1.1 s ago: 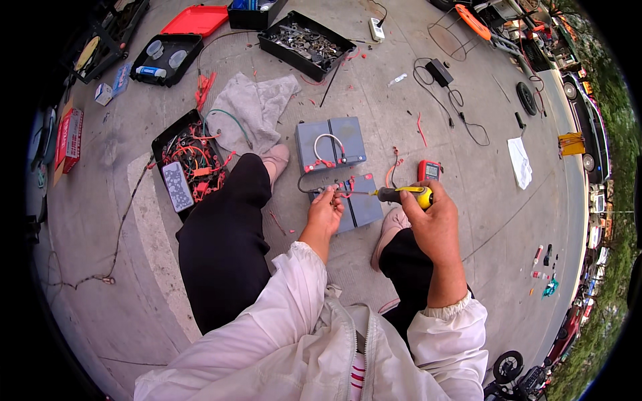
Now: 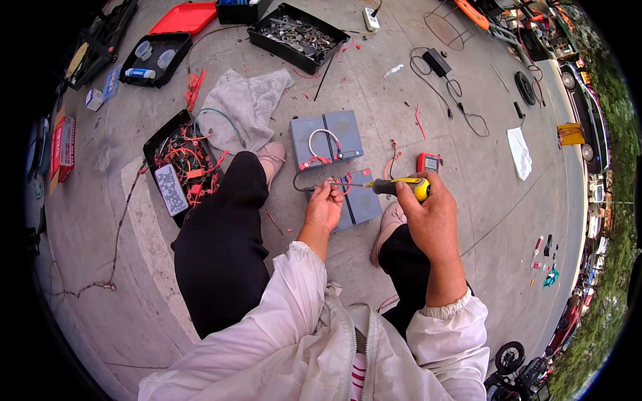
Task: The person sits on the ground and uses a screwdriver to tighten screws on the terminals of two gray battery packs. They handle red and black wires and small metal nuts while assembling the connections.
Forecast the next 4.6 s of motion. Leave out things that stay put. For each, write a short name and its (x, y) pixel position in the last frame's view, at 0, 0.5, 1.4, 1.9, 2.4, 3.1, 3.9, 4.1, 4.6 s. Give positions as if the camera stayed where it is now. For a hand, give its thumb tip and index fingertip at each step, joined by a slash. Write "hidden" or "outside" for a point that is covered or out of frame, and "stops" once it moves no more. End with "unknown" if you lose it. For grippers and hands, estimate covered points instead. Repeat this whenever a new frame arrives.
yellow and black screwdriver: (398, 186) (397, 186) (386, 185) (375, 193) (372, 190) (366, 180) stops
left hand: (326, 181)/(330, 179) (327, 182)/(330, 179) (328, 184)/(330, 180) (325, 186)/(328, 182) (330, 187)/(333, 187) (335, 190)/(335, 184) (338, 191)/(336, 198) (340, 190)/(337, 193) (340, 192)/(336, 192)
right hand: (401, 185)/(413, 184) (399, 178)/(418, 192) (384, 184)/(403, 180) (380, 204)/(386, 184) (374, 199)/(384, 184) (366, 186)/(376, 172) (365, 185)/(379, 172) (371, 185)/(384, 174) (371, 184)/(384, 174)

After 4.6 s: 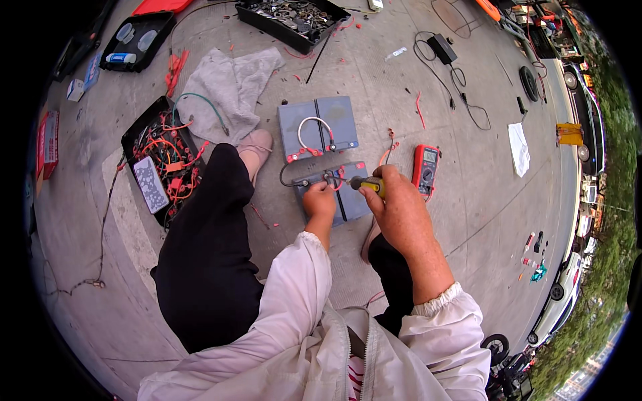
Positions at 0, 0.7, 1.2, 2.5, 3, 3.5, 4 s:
right hand: (367, 191)/(383, 178) (362, 193)/(378, 178) (356, 187)/(375, 171) (354, 188)/(373, 169) (362, 191)/(376, 179) (354, 187)/(373, 172) (356, 184)/(380, 170)

